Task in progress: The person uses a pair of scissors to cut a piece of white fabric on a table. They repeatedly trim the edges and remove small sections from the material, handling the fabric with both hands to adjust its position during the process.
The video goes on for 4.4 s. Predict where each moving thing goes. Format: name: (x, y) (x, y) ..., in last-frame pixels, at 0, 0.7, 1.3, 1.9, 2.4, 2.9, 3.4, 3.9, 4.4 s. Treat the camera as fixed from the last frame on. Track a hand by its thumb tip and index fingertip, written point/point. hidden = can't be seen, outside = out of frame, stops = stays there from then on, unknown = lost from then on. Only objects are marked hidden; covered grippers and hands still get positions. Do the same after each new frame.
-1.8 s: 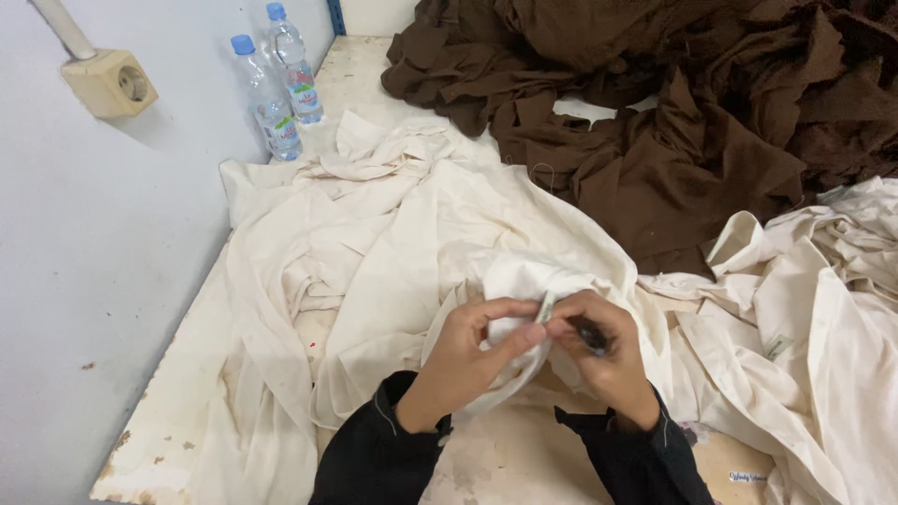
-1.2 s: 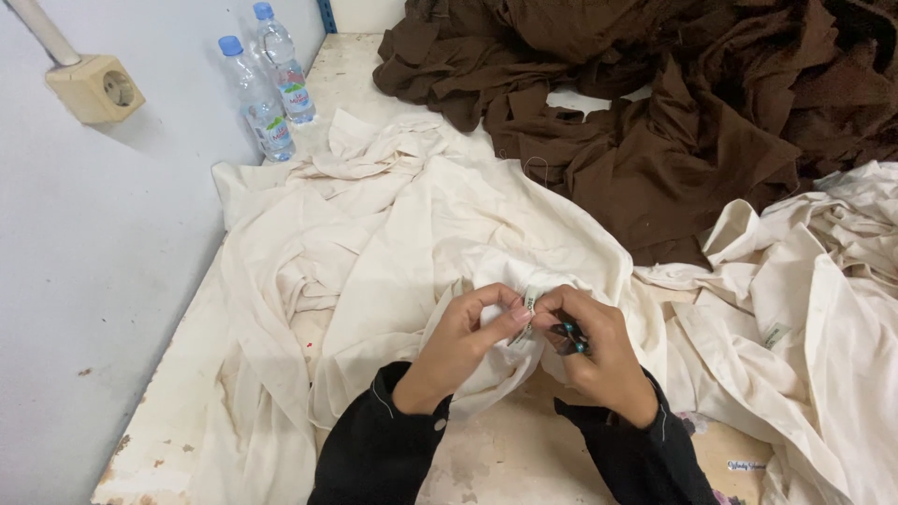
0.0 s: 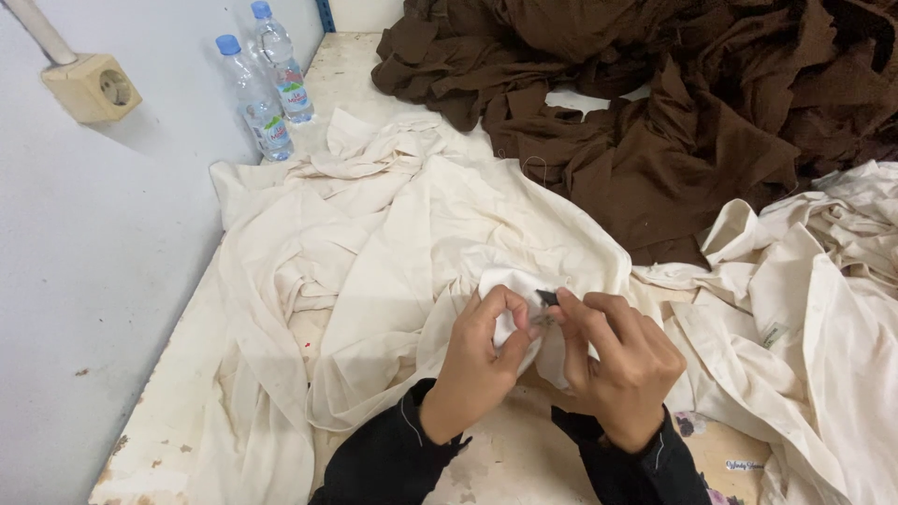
black and teal thread snips: (553, 302) (613, 294) (612, 289) (576, 303) (545, 342) (546, 322) (640, 289) (614, 324) (598, 339)
white shirt with collar label: (498, 267) (494, 262) (495, 255) (494, 263) (490, 264) (495, 269) (490, 265) (473, 267) (490, 254)
left hand: (522, 327)/(520, 334) (522, 307)/(519, 308) (523, 301)/(527, 297) (503, 310)/(502, 316) (495, 300)/(494, 315) (467, 335)/(473, 284) (515, 325)/(496, 339) (513, 325)/(485, 341) (490, 291)/(506, 282)
right hand: (563, 300)/(561, 298) (577, 281)/(577, 301) (580, 274)/(577, 286) (542, 311)/(562, 281) (520, 344)/(527, 336) (507, 336)/(509, 334) (599, 263)/(597, 251) (567, 317)/(546, 291) (541, 332)/(543, 299)

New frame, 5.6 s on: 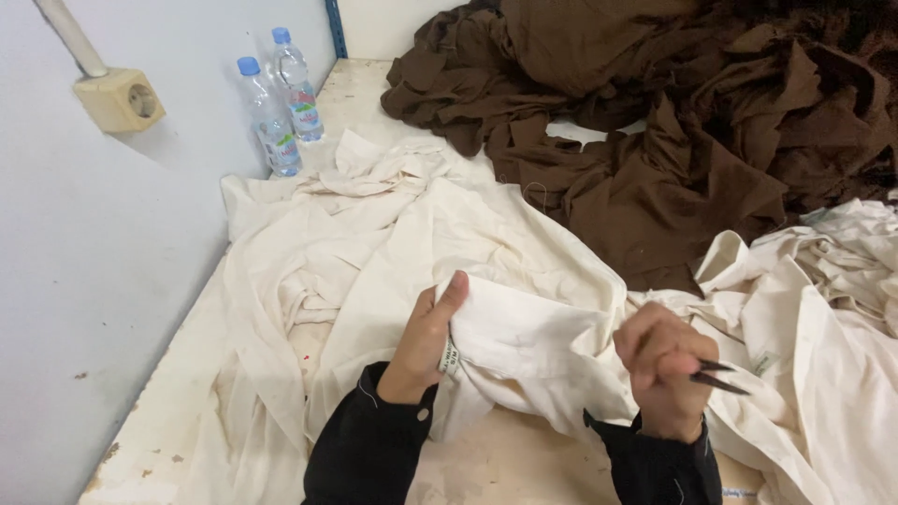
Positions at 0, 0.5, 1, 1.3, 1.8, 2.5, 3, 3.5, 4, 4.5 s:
black and teal thread snips: (709, 375) (578, 333) (629, 326) (600, 332) (589, 355) (648, 382) (591, 340) (731, 431) (562, 340) (627, 346)
white shirt with collar label: (498, 288) (502, 257) (485, 266) (482, 265) (484, 269) (496, 274) (495, 283) (489, 277) (489, 283) (489, 286)
left hand: (463, 274)/(485, 294) (527, 329)/(498, 274) (496, 303)/(484, 321) (500, 310)/(473, 334) (491, 303)/(506, 302) (494, 316)/(509, 309) (499, 323)/(511, 327) (485, 305)/(501, 296) (502, 326)/(510, 336) (502, 324)/(500, 341)
right hand: (648, 349)/(626, 370) (536, 324)/(540, 317) (584, 304)/(580, 298) (566, 307)/(563, 313) (546, 339)/(552, 319) (608, 368)/(604, 371) (574, 340)/(584, 323) (659, 421)/(660, 418) (558, 344)/(569, 328) (583, 342)/(598, 292)

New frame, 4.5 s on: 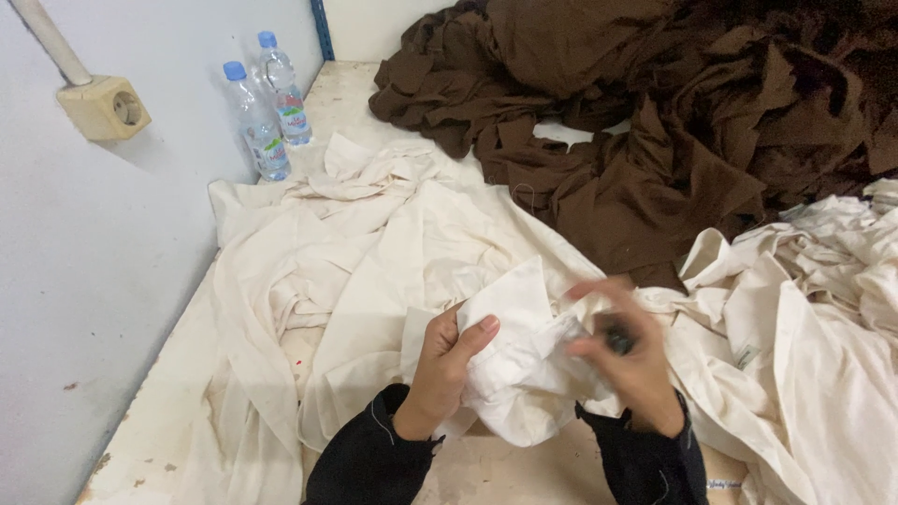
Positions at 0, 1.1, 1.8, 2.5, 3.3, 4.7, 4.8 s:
black and teal thread snips: (617, 338) (786, 325) (726, 474) (682, 481) (761, 461) (638, 453) (653, 454)
white shirt with collar label: (484, 283) (504, 327) (482, 361) (481, 361) (486, 381) (508, 343) (514, 349)
left hand: (497, 320)/(496, 337) (431, 354)/(429, 312) (294, 428)/(295, 412) (440, 441)/(434, 431) (458, 484)/(465, 471) (574, 463)/(597, 387) (563, 463)/(590, 430)
right hand: (575, 336)/(589, 287) (803, 279)/(803, 303) (692, 448)/(688, 446) (652, 455)/(663, 476) (737, 419)/(744, 448) (597, 438)/(588, 453) (597, 446)/(594, 450)

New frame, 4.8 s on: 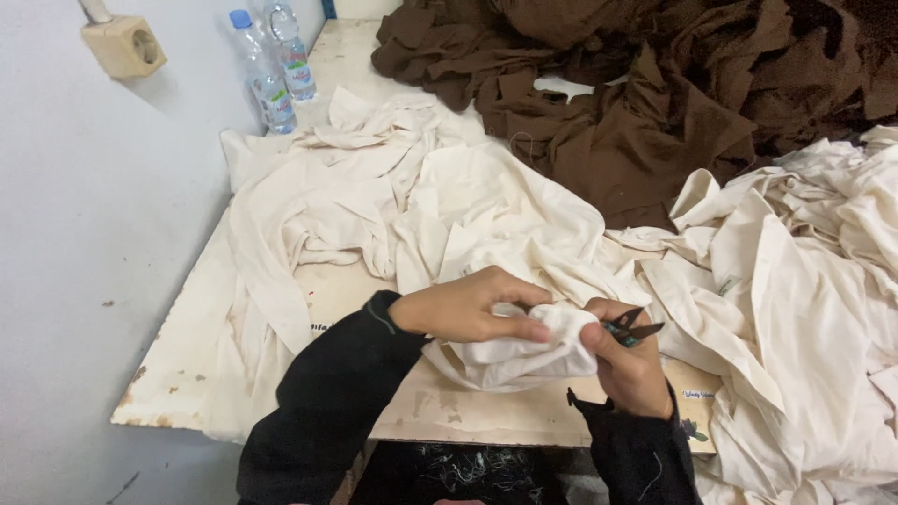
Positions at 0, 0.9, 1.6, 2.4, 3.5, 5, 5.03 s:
black and teal thread snips: (624, 330) (748, 291) (773, 255) (600, 351) (598, 364) (593, 357) (580, 354)
white shirt with collar label: (505, 245) (485, 258) (480, 280) (430, 285) (443, 277) (422, 274) (422, 275)
left hand: (545, 329)/(570, 307) (248, 242)/(243, 272) (246, 211)/(246, 212) (503, 376)/(542, 383) (516, 347)/(523, 334) (480, 335)/(482, 355) (479, 335)/(481, 356)
right hand: (576, 326)/(575, 333) (745, 289)/(739, 257) (734, 253)/(742, 252) (589, 333)/(569, 333) (560, 347)/(557, 352) (584, 366)/(574, 348) (564, 359)/(564, 337)

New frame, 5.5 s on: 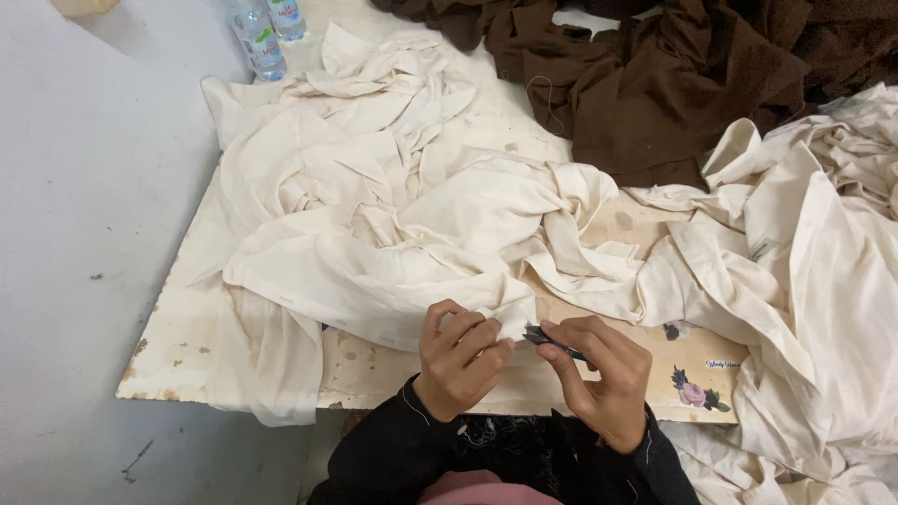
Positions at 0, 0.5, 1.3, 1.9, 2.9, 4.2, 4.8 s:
black and teal thread snips: (556, 342) (556, 343) (811, 378) (537, 305) (599, 294) (641, 300) (629, 314)
white shirt with collar label: (438, 245) (439, 247) (479, 270) (467, 294) (477, 274) (483, 291) (488, 270)
left hand: (507, 326)/(499, 353) (511, 325)/(506, 350) (444, 361)/(460, 303) (385, 277)/(346, 258) (373, 243)/(375, 236) (422, 323)/(418, 314) (522, 300)/(518, 301)
right hand: (542, 342)/(545, 334) (538, 341)/(544, 330) (861, 355)/(836, 380) (501, 299)/(514, 268) (567, 281)/(569, 259) (615, 280)/(603, 290) (594, 295)/(587, 304)

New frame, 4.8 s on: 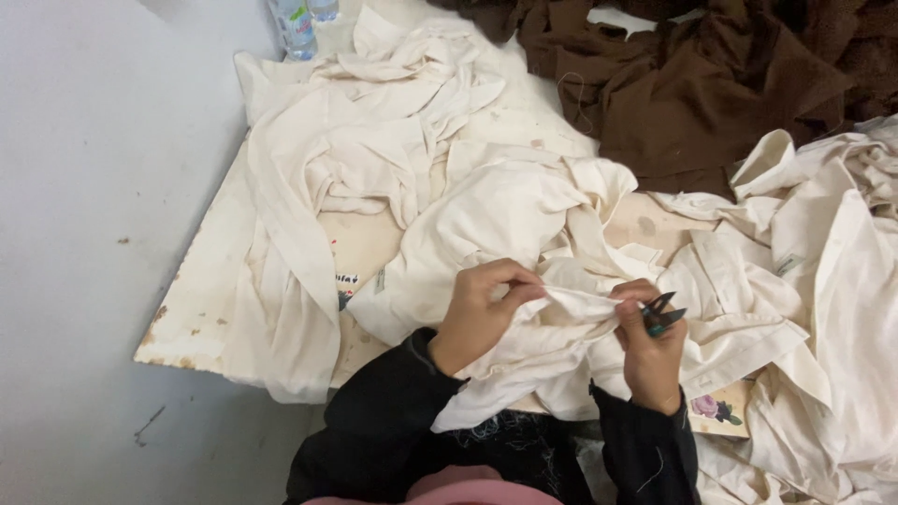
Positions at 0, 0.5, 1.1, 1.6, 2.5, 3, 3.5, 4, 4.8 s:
black and teal thread snips: (658, 316) (656, 314) (663, 310) (637, 313) (622, 311) (505, 349) (539, 333) (580, 345) (591, 338)
white shirt with collar label: (519, 260) (522, 281) (521, 277) (521, 259) (503, 281) (496, 278) (496, 278) (504, 284) (509, 270)
left hand: (552, 292)/(548, 292) (418, 241)/(370, 205) (448, 262)/(449, 248) (560, 291)/(558, 298) (360, 249)/(343, 250) (405, 250)/(388, 261) (351, 243)/(322, 252) (431, 288)/(430, 298) (518, 339)/(526, 339)
right hand: (624, 294)/(614, 303) (626, 295)/(615, 298) (631, 294)/(622, 296) (595, 299)/(587, 300) (593, 283)/(596, 268) (481, 348)/(495, 330) (516, 329)/(528, 314) (548, 347)/(548, 327) (569, 341)/(580, 317)

